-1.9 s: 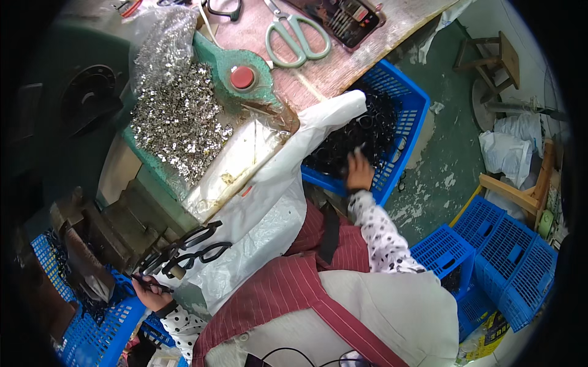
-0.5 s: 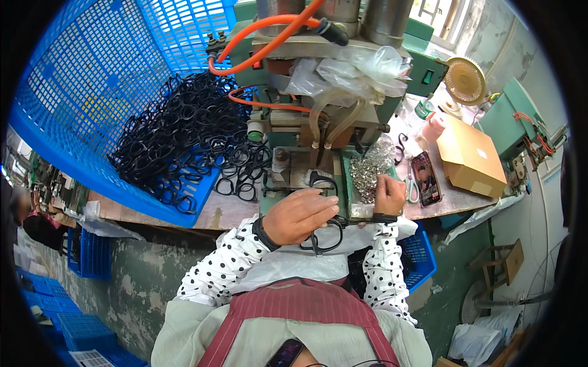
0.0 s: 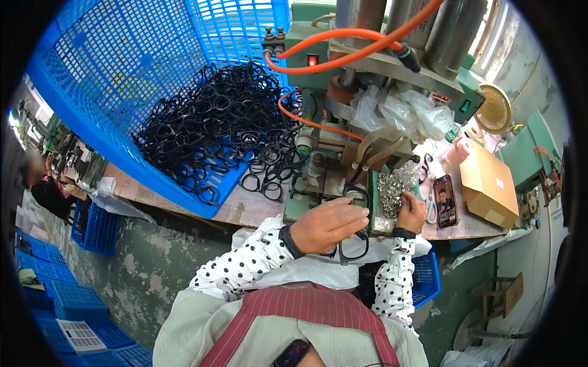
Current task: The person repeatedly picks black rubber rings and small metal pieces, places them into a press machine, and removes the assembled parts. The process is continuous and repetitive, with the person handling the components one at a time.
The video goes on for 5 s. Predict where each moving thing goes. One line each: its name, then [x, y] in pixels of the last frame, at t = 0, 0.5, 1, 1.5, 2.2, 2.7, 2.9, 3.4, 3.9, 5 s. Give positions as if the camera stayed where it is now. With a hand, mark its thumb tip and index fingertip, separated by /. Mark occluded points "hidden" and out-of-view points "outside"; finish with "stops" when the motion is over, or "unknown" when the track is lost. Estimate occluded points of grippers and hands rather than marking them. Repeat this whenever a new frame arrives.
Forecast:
black eyeglass frame: hidden [281, 171] [264, 161] [315, 199] [351, 228] [352, 225] [352, 225] [352, 225] [352, 225] hidden
black eyeglass frame: hidden hidden hidden hidden hidden hidden hidden [268, 167] [296, 186] [353, 228]
left hand: [347, 232]/[367, 222] [280, 171]/[277, 169] [262, 158]/[258, 145] [322, 200]/[331, 191] [346, 230]/[361, 223] [310, 170]/[302, 157] [284, 144]/[275, 141] [269, 170]/[266, 166] [296, 181]/[298, 175] [347, 232]/[365, 224]
right hand: [401, 198]/[403, 194] [394, 199]/[396, 194] [376, 183]/[376, 177] [355, 191]/[373, 173] [393, 200]/[403, 191] [400, 196]/[403, 194] [399, 195]/[401, 194] [397, 196]/[399, 194] [360, 193]/[367, 177] [401, 203]/[404, 203]

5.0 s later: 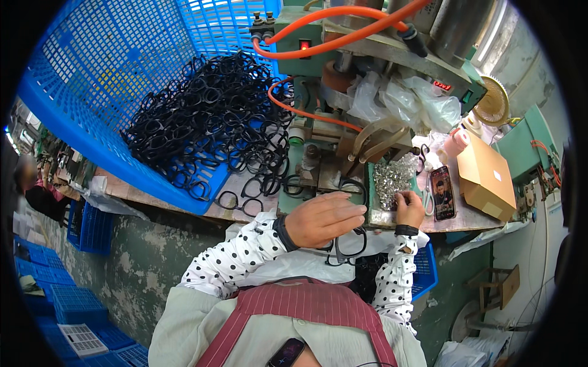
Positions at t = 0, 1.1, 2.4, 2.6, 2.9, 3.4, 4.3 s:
black eyeglass frame: hidden [286, 163] [351, 219] stops
black eyeglass frame: hidden hidden hidden hidden hidden [276, 165] [255, 157]
left hand: [344, 227]/[362, 219] [277, 170]/[283, 156] [343, 231]/[365, 223] [346, 234]/[365, 226] [299, 184]/[293, 171] [276, 169]/[273, 170] [253, 155]/[257, 154]
right hand: [398, 195]/[401, 195] [382, 186]/[385, 180] [393, 195]/[398, 190] [402, 190]/[405, 191] [401, 189]/[403, 190] [409, 188]/[409, 187] [386, 177]/[388, 170]

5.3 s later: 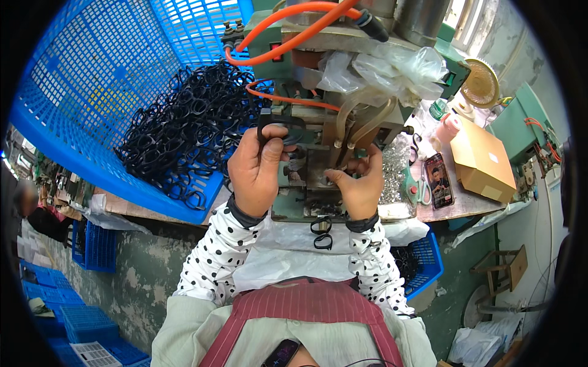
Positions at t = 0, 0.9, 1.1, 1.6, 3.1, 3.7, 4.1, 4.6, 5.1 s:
black eyeglass frame: [278, 131] [340, 215] [343, 214] [347, 211] hidden hidden hidden hidden hidden
black eyeglass frame: hidden hidden hidden hidden [338, 225] [345, 215] stops
left hand: [277, 138]/[281, 130] [334, 223]/[352, 216] [336, 224]/[354, 215] [222, 153]/[212, 156] [331, 233]/[354, 226] [337, 227]/[361, 215] [335, 223]/[357, 213] outside [237, 200]/[242, 191]
right hand: [329, 172]/[360, 145] [395, 183]/[403, 180] [387, 185]/[392, 185] [397, 181]/[400, 177] [336, 169]/[356, 147] [366, 163]/[383, 147] [383, 187]/[388, 183] [393, 180]/[396, 177] [394, 182]/[395, 176]

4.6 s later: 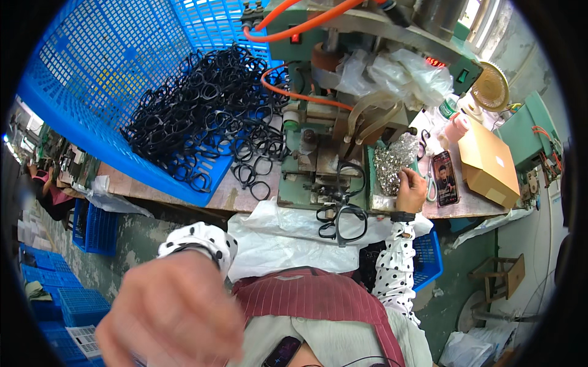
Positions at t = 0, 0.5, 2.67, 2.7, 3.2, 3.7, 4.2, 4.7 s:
black eyeglass frame: hidden hidden hidden hidden [249, 142] [297, 163] [296, 111] [353, 203]
left hand: outside [245, 181]/[252, 172] [284, 135]/[278, 129] [282, 137]/[275, 131] [252, 143]/[248, 143] [294, 165]/[294, 152] [290, 118]/[295, 109] [343, 211]/[363, 204]
right hand: [400, 173]/[403, 171] [401, 175]/[403, 170] [400, 173]/[402, 168] [400, 173]/[402, 169] [394, 168]/[396, 161] [349, 161]/[361, 148] [346, 160]/[367, 140] [403, 163]/[415, 154]

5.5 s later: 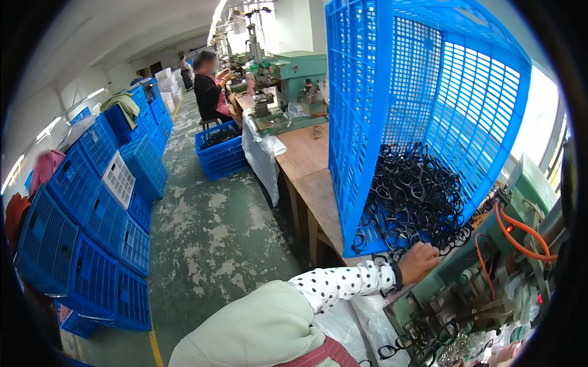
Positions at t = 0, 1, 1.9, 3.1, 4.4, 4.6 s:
black eyeglass frame: hidden [428, 276] [475, 270] outside stops
left hand: [432, 268]/[437, 262] [424, 269]/[426, 267] [466, 269]/[469, 266] [427, 284]/[428, 276] [416, 359]/[434, 352] [411, 363]/[431, 358]
right hand: [460, 359]/[465, 359] [458, 335]/[462, 331] [451, 316]/[468, 317] [457, 355]/[457, 355] [454, 320]/[470, 320] [454, 318]/[471, 318]

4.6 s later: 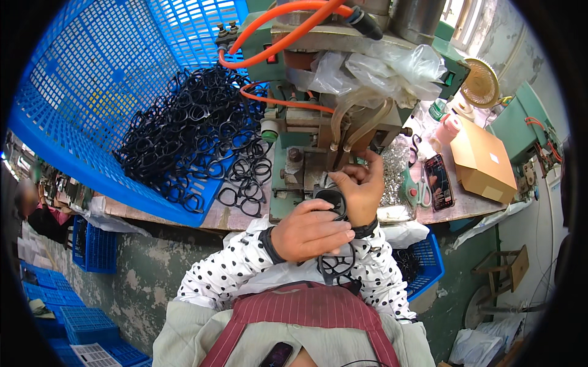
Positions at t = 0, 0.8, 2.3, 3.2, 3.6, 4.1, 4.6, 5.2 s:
black eyeglass frame: [334, 228] [342, 218] [338, 216] hidden hidden hidden hidden hidden
black eyeglass frame: hidden hidden hidden hidden hidden [245, 158] [281, 181] [301, 224]
left hand: [339, 251]/[349, 233] [330, 235]/[341, 218] [245, 161]/[246, 149] [333, 228]/[352, 218] [255, 172]/[245, 172] [243, 162]/[236, 163] [285, 184]/[288, 170] [308, 219]/[317, 202]
right hand: [335, 172]/[356, 153] [383, 185]/[387, 182] [336, 175]/[354, 153] [388, 182]/[391, 181] [389, 181]/[392, 179] [372, 176]/[373, 168] [340, 182]/[357, 161] [329, 175]/[348, 149]

